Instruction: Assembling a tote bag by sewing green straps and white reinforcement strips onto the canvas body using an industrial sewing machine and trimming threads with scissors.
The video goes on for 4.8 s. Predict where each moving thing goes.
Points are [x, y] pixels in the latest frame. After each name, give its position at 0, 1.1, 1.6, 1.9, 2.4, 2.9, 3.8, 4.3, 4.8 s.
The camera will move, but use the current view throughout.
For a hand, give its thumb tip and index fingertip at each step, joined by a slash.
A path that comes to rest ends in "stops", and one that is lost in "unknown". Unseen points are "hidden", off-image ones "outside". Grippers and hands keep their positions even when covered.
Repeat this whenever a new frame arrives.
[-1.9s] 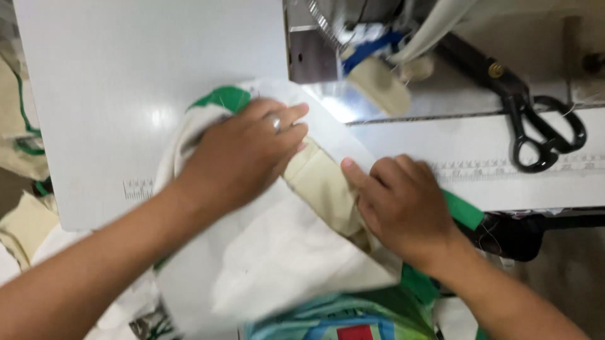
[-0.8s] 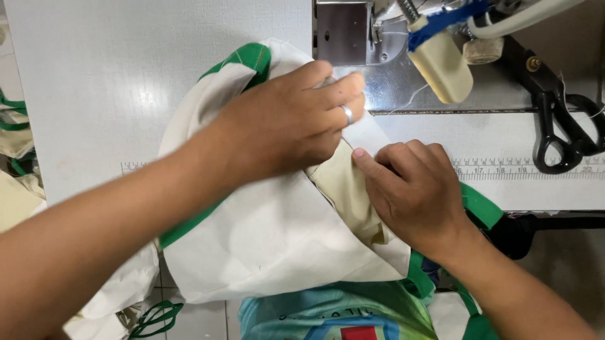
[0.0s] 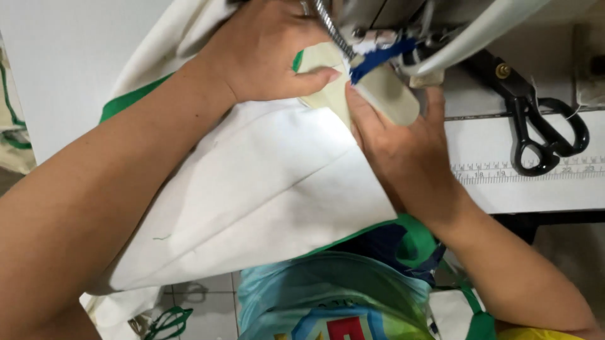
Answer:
white canvas tote bag with green straps: [255, 142] [197, 131] [184, 126] [182, 121] [174, 113] [243, 161] [237, 141] [240, 162] [248, 168]
left hand: [329, 72]/[330, 43] [349, 153]/[349, 102] [338, 149]/[343, 99] [331, 141]/[333, 89] [305, 239]/[277, 148] [298, 324]/[299, 329] [291, 202]/[277, 182] [343, 217]/[318, 231] [338, 227]/[325, 238]
right hand: [354, 106]/[351, 81] [395, 58]/[415, 58] [396, 45]/[423, 41] unknown

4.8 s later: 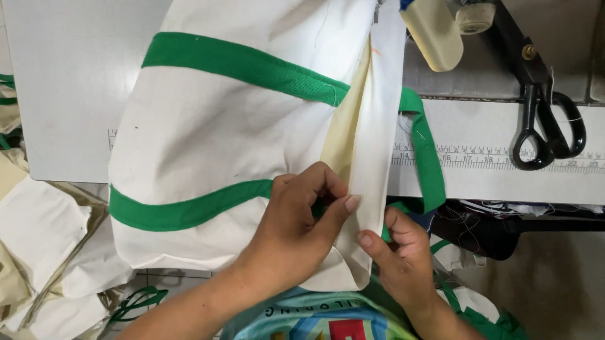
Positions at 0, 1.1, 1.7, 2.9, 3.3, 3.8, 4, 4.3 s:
white canvas tote bag with green straps: [260, 132] [260, 126] [256, 117] [245, 117] [244, 112] [250, 125] [251, 117] [252, 118]
left hand: [354, 201]/[338, 211] [359, 223]/[363, 226] [345, 165]/[341, 139] [357, 156]/[362, 120] [360, 163]/[371, 99] [369, 165]/[371, 91] [374, 158]/[373, 82] [380, 151]/[374, 74]
right hand: [363, 234]/[364, 229] [374, 196]/[371, 185] [367, 195]/[367, 195] [360, 204]/[360, 195] [360, 193]/[358, 182] [380, 130]/[385, 101] [383, 123]/[388, 92] [382, 120]/[389, 86]

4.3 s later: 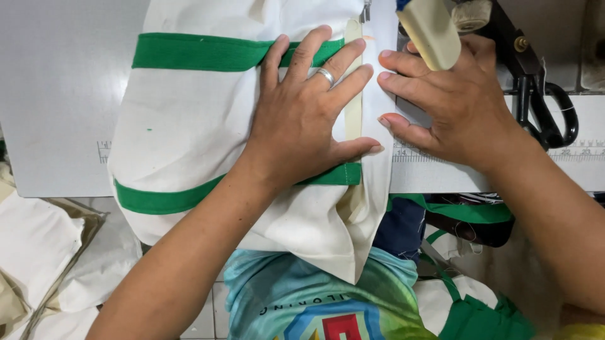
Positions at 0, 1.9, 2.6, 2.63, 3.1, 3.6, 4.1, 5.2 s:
white canvas tote bag with green straps: [246, 123] [319, 194] [264, 137] stops
black tailor's scissors: [527, 66] [527, 66] [527, 66] [527, 66] [527, 66] [527, 66] [527, 66] [571, 221]
green zipper panel half: hidden outside outside outside [497, 165] [475, 155] [414, 130] [405, 119]
green zipper panel half: hidden outside outside outside [504, 208] [469, 210] [403, 173] [374, 153]
left hand: [378, 149]/[369, 72] [287, 242]/[326, 189] outside outside [366, 217]/[374, 228] [295, 183]/[308, 152] [293, 146]/[283, 100] [484, 148]/[497, 149]
right hand: [379, 117]/[384, 82] [473, 327]/[483, 308] outside outside outside [586, 167]/outside [564, 136]/[567, 109] [556, 274]/[524, 272]

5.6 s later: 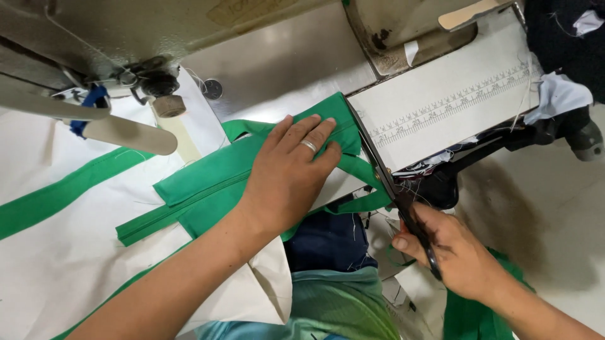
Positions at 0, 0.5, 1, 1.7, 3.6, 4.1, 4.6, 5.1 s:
black tailor's scissors: [392, 189] [391, 181] [397, 183] [399, 76] stops
green zipper panel half: [241, 159] [242, 160] [240, 161] [339, 158] [228, 254] [325, 211] [253, 303] [149, 293]
green zipper panel half: [227, 200] [228, 202] [226, 200] [346, 174] [432, 111] stops
left hand: [320, 154]/[331, 150] [321, 158]/[331, 155] [320, 158]/[331, 158] [328, 163]/[317, 172] [183, 228]/[171, 219] [298, 202]/[288, 201] outside [128, 281]/[137, 285]
right hand: [392, 235]/[411, 243] [397, 227]/[413, 236] [398, 225]/[427, 237] [416, 159]/[413, 103] unknown

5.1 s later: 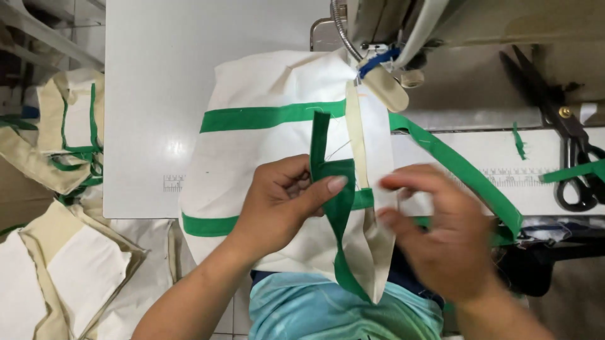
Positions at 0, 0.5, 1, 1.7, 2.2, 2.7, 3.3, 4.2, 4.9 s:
white canvas tote bag with green straps: [279, 156] [279, 156] [298, 173] [296, 168] [282, 158] [279, 160] [290, 159] [295, 153] [292, 157]
green zipper panel half: [340, 203] [357, 174] [355, 164] [356, 165] [354, 170] [350, 168] [360, 171] [361, 169] [358, 175]
left hand: [344, 185]/[336, 193] [355, 117]/[326, 128] [347, 100]/[353, 85] [347, 108]/[342, 110] [343, 137]/[333, 114] [350, 148]/[331, 119] [362, 137]/[349, 109] [362, 139]/[354, 112] [360, 139]/[362, 112]
right hand: [383, 204]/[388, 182] [365, 175]/[377, 147] [361, 150]/[356, 139] [371, 137]/[369, 133] [362, 148]/[379, 136] [381, 136]/[381, 141] [380, 139]/[373, 136] [378, 144]/[369, 131] [369, 158]/[365, 135]

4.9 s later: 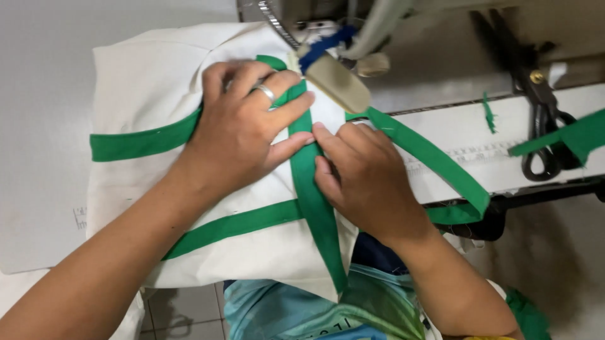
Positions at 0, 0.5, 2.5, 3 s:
white canvas tote bag with green straps: [227, 165] [218, 183] [207, 177] [213, 174]
right hand: [323, 155]/[314, 128] [315, 162]/[315, 152] [339, 289]/[327, 247] [350, 138]/[341, 122]

